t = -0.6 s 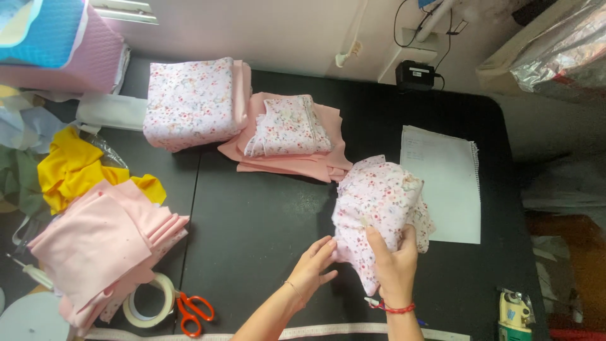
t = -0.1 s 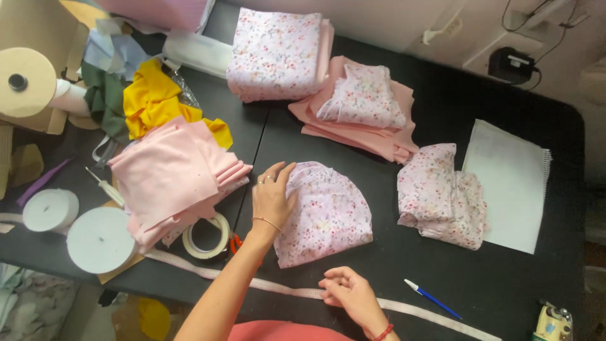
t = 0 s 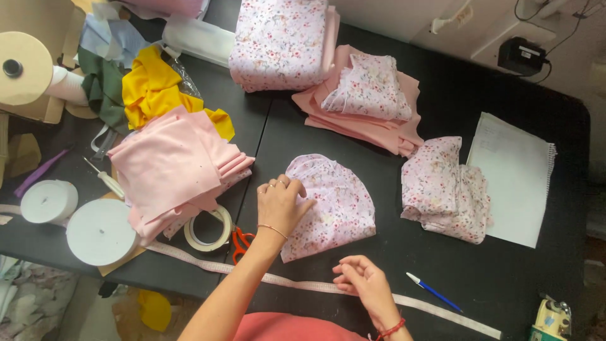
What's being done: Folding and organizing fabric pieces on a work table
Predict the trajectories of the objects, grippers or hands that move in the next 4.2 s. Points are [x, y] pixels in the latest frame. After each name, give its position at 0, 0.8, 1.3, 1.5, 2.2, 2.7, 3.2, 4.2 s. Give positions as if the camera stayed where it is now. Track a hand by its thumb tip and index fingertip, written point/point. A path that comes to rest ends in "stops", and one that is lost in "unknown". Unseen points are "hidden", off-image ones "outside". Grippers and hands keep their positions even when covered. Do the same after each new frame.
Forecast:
stack of rounded pink floral fabric pieces: [327, 208] [328, 228] [328, 230] [329, 228] [330, 232] [331, 233] [328, 229] [334, 231]
left hand: [312, 205]/[299, 190] [331, 272]/[324, 270] [327, 230]/[322, 226] [333, 304]/[333, 294] [322, 189]/[309, 190] [328, 210]/[320, 203] [330, 249]/[339, 241] [321, 299]/[333, 279]
right hand: [343, 266]/[340, 264] [373, 274]/[363, 267] [378, 274]/[366, 267] [372, 267]/[349, 267] [339, 275]/[346, 275] [338, 274]/[348, 275] [340, 276]/[345, 271] [362, 273]/[364, 263]

